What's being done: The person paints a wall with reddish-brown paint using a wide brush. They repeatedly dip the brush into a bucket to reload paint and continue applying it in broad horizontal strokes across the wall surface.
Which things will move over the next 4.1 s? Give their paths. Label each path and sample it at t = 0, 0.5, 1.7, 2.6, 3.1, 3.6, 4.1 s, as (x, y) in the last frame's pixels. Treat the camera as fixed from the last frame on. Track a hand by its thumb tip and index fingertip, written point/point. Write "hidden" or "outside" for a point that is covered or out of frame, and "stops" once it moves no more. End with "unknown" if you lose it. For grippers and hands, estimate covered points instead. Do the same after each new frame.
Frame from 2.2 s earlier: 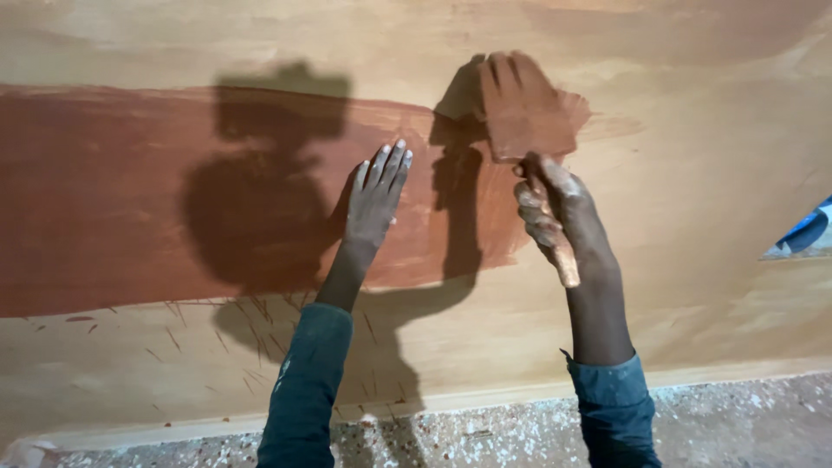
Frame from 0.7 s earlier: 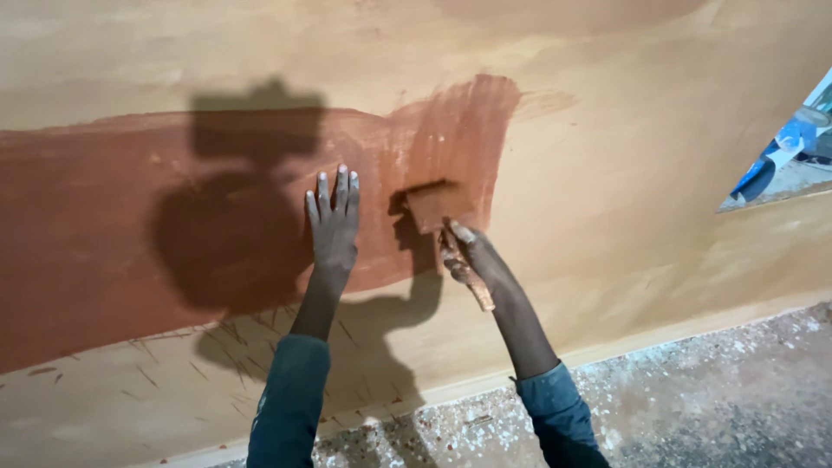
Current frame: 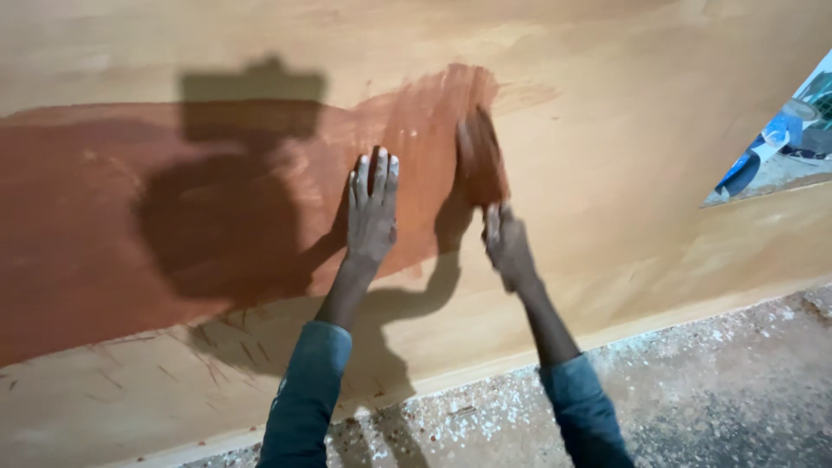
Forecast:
wide paint brush: (486, 175) (484, 288) (383, 319) (418, 285) (382, 301) (479, 287) (390, 297)
left hand: (383, 211)/(392, 159) (416, 233)/(422, 193) (369, 258)/(383, 234) (358, 260)/(371, 233) (345, 265)/(362, 236) (353, 312)/(365, 243) (360, 323)/(355, 262)
right hand: (491, 212)/(493, 229) (490, 312)/(497, 319) (399, 336)/(401, 337) (421, 307)/(424, 312) (399, 327)/(393, 322) (461, 302)/(461, 310) (394, 331)/(398, 324)

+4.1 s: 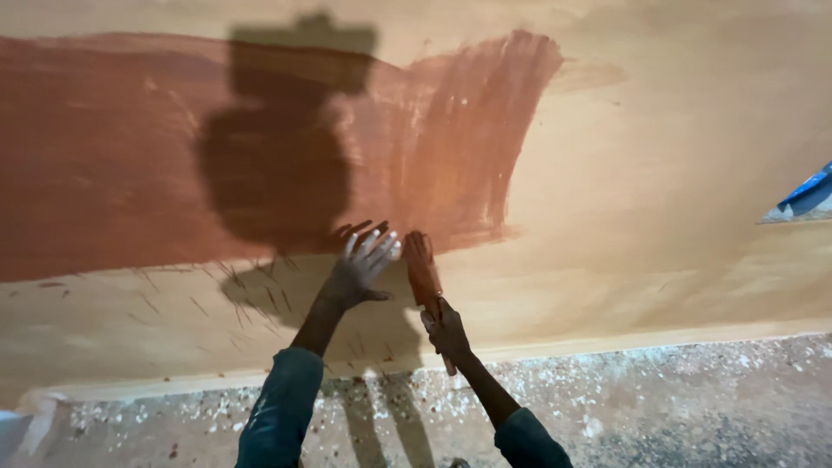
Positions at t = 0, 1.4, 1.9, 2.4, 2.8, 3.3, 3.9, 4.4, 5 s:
wide paint brush: (425, 282) (365, 432) outside outside outside outside outside outside outside
left hand: (395, 303)/(396, 244) outside/(267, 452) outside outside outside outside outside outside outside
right hand: (425, 315)/(430, 309) (365, 463)/(370, 460) outside outside outside outside outside outside outside

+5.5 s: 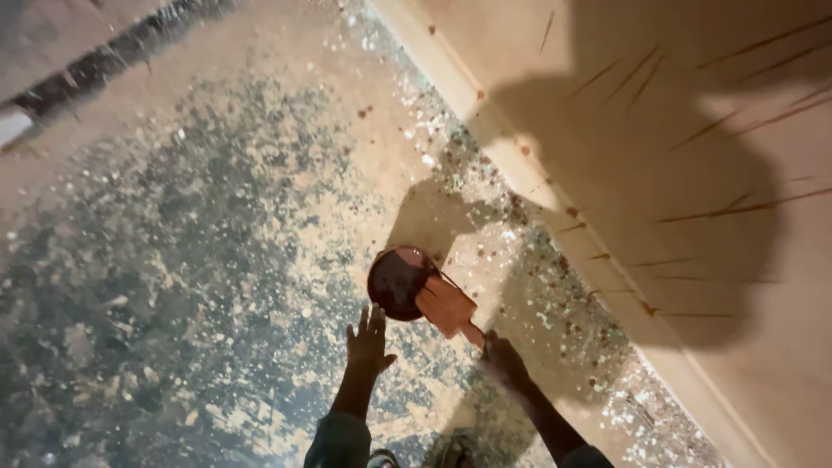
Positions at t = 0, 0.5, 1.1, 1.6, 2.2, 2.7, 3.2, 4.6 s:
wide paint brush: (450, 311) (570, 341) outside hidden hidden hidden hidden hidden
left hand: (396, 355)/(382, 302) (470, 359)/(478, 292) outside unknown
right hand: (482, 339)/(486, 336) (583, 409)/(589, 413) outside unknown

